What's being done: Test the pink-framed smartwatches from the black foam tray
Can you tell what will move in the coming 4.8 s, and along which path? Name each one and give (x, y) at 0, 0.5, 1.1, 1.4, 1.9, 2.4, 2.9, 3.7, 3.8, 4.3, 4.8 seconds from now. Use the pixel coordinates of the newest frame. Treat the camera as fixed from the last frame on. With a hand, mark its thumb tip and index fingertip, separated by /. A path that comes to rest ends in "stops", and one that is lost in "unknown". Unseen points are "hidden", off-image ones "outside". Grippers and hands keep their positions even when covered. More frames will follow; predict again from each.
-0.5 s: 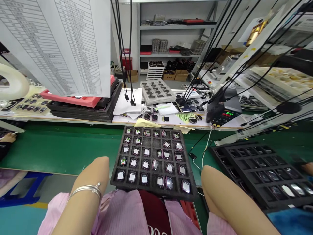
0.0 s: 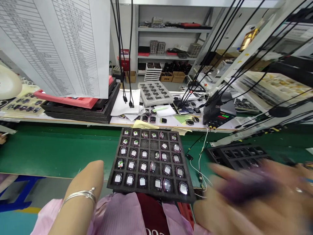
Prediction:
pink-framed smartwatch: hidden (113, 160) (140, 167) (138, 165) (138, 166) (140, 163) (140, 154) (147, 144) stops
pink-framed smartwatch: hidden (159, 161) (163, 165) (162, 164) (164, 166) (163, 165) (157, 146) hidden hidden hidden (157, 145)
pink-framed smartwatch: (165, 146) (165, 146) (165, 146) (165, 146) (165, 146) (165, 146) (165, 146) (165, 146) (165, 146) (167, 154) (157, 166)
pink-framed smartwatch: (177, 148) (177, 148) (177, 148) (177, 148) (177, 148) (177, 148) (177, 148) (177, 148) (178, 150) (190, 161) (189, 165)

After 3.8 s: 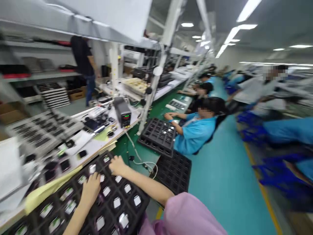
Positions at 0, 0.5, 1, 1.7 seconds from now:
pink-framed smartwatch: (101, 178) (102, 181) outside outside
pink-framed smartwatch: (109, 167) (121, 171) (108, 193) (94, 222)
left hand: (95, 184)/(101, 177) (105, 183)/(105, 178) outside/(76, 224) outside/(67, 233)
right hand: (108, 169)/(109, 165) (119, 168)/(117, 167) (110, 198)/(106, 180) (99, 207)/(90, 203)

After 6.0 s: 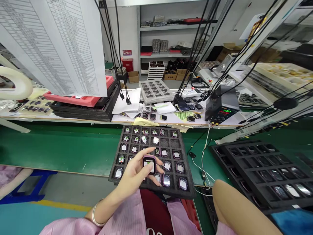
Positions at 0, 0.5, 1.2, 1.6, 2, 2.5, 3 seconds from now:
pink-framed smartwatch: (149, 164) (152, 166) (142, 158) (145, 163) (145, 165) stops
pink-framed smartwatch: hidden hidden (173, 159) (171, 167) stops
left hand: (153, 164)/(155, 148) (157, 172)/(157, 149) (148, 162)/(144, 142) (151, 169)/(149, 148) (153, 173)/(150, 149) (153, 175)/(154, 154) (153, 170)/(153, 152)

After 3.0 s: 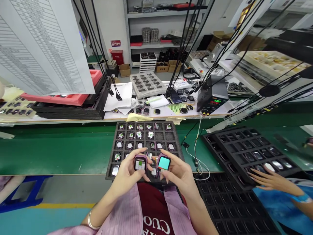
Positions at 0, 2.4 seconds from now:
pink-framed smartwatch: (140, 164) (159, 135)
pink-framed smartwatch: (164, 163) (169, 135)
pink-framed smartwatch: (159, 146) (133, 146)
left hand: (148, 167)/(147, 148) (133, 154)/(132, 141)
right hand: (162, 169)/(161, 149) (171, 147)/(175, 143)

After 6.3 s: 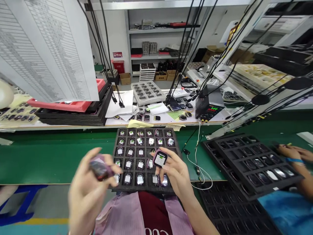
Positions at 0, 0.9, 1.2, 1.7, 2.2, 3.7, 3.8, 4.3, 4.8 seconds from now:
pink-framed smartwatch: hidden (134, 166) (134, 166) (136, 168) (142, 166) hidden hidden hidden (159, 152)
pink-framed smartwatch: (160, 159) (161, 159) (163, 162) (163, 166) (167, 161) (172, 153) stops
pink-framed smartwatch: (141, 152) (141, 152) (141, 152) (141, 152) (141, 152) (141, 152) (141, 152) (136, 155) (134, 163)
pink-framed smartwatch: (153, 151) (153, 151) (153, 151) (153, 151) (153, 151) (153, 151) (153, 151) (157, 156) (152, 162)
right hand: (162, 164)/(160, 148) (161, 162)/(161, 147) (167, 160)/(162, 151) (166, 170)/(162, 153) (166, 167)/(165, 149) (149, 151)/(149, 147) (149, 151)/(149, 147) (155, 161)/(156, 151) (149, 170)/(150, 155)

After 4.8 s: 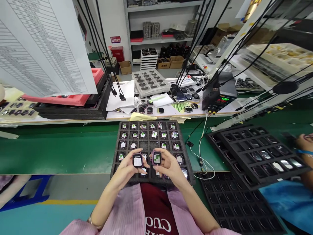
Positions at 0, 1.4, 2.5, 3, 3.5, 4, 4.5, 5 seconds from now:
pink-framed smartwatch: (138, 161) (137, 176) hidden hidden hidden (140, 168) stops
pink-framed smartwatch: (156, 158) hidden hidden hidden (161, 158) (162, 160) (161, 161) (164, 163)

